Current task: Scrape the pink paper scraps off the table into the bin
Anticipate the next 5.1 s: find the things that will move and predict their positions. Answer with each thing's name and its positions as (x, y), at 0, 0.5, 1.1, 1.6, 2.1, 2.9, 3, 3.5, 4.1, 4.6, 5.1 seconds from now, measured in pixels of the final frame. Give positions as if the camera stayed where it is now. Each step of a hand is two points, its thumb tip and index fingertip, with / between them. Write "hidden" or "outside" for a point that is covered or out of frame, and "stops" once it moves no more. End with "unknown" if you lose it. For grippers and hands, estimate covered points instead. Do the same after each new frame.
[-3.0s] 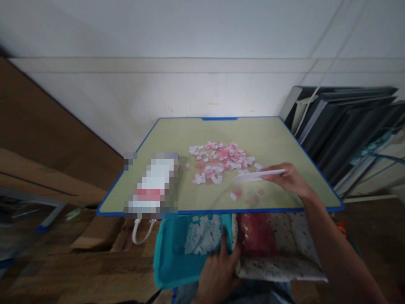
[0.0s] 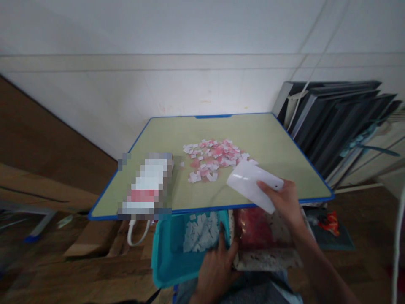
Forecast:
white plastic scraper: (253, 184) (288, 171) (256, 171) (273, 194) (279, 160) (288, 176) (286, 178) (260, 172) (273, 174) (286, 173) (265, 166)
right hand: (257, 184)/(258, 185) (297, 173)/(296, 172) (263, 172)/(263, 172) (278, 196)/(277, 200) (287, 163)/(288, 167) (295, 175)/(296, 180) (292, 179)/(294, 184) (263, 176)/(261, 177) (279, 177)/(276, 178) (290, 177)/(288, 176) (269, 170)/(266, 171)

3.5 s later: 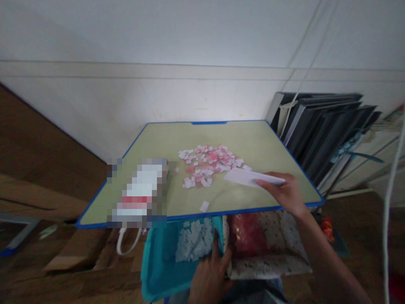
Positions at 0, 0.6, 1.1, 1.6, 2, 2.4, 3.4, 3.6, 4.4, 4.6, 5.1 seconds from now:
white plastic scraper: (253, 178) (265, 180) (278, 179) (257, 172) (251, 178) (260, 191) (209, 210) (200, 217) (273, 182) (280, 193) (272, 202)
right hand: (256, 183)/(254, 183) (271, 183)/(269, 184) (282, 183)/(280, 182) (261, 176)/(258, 177) (255, 180)/(251, 181) (260, 194)/(255, 194) (215, 213)/(205, 211) (208, 222)/(196, 217) (278, 185)/(276, 185) (286, 195)/(282, 195) (274, 206)/(269, 206)

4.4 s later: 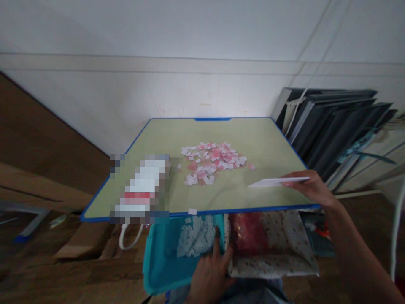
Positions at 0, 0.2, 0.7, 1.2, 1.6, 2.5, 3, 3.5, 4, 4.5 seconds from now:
white plastic scraper: (278, 182) (285, 193) (277, 202) (227, 204) (236, 188) (245, 196) (248, 193) (254, 186) (273, 187) (270, 187)
right hand: (283, 185)/(280, 184) (291, 196)/(286, 195) (279, 207)/(273, 206) (229, 207)/(219, 206) (240, 191)/(233, 189) (250, 199)/(241, 198) (251, 197)/(246, 197) (257, 191)/(253, 190) (276, 190)/(275, 189) (276, 193)/(272, 191)

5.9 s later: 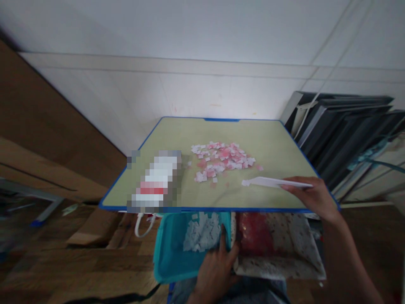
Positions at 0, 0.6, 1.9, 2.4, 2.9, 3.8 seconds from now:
white plastic scraper: (278, 183) (258, 200) (227, 194) (274, 180) (259, 173) (258, 170)
right hand: (282, 187)/(279, 186) (261, 203)/(252, 202) (230, 193)/(231, 200) (279, 184)/(279, 185) (261, 175)/(258, 174) (263, 173)/(255, 170)

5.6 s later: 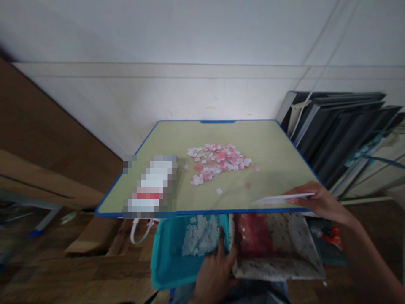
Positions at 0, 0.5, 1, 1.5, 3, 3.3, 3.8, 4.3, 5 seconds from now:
white plastic scraper: (285, 198) (271, 178) (259, 190) (276, 204) (279, 172) (282, 176) (291, 174) (283, 181) (296, 181)
right hand: (289, 201)/(283, 200) (278, 183)/(275, 184) (268, 193)/(259, 192) (288, 207)/(276, 205) (284, 176)/(280, 175) (288, 181)/(283, 179) (297, 179)/(293, 177) (291, 184)/(288, 185) (303, 188)/(297, 188)

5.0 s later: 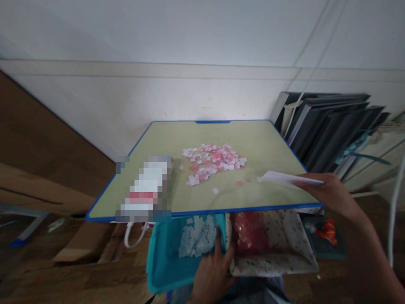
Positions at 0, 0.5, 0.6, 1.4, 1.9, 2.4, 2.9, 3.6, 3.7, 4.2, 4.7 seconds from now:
white plastic scraper: (289, 179) (294, 179) (293, 178) (246, 204) (240, 193) (230, 205) (213, 198) (228, 200) (229, 201) (225, 183) (225, 177)
left hand: (230, 280)/(233, 242) (230, 280)/(233, 242) (230, 280)/(233, 242) (232, 277)/(235, 240) (234, 284)/(235, 243) (235, 281)/(235, 239) (234, 283)/(235, 239) (235, 284)/(236, 240) (234, 283)/(236, 239) (235, 282)/(235, 241) (237, 286)/(236, 239)
right hand: (296, 186)/(291, 186) (299, 185)/(296, 183) (298, 182)/(295, 181) (254, 205)/(242, 204) (244, 198)/(236, 197) (233, 210)/(223, 212) (228, 199)/(213, 198) (240, 207)/(222, 205) (241, 205)/(226, 203) (233, 183)/(225, 183) (228, 181)/(224, 181)

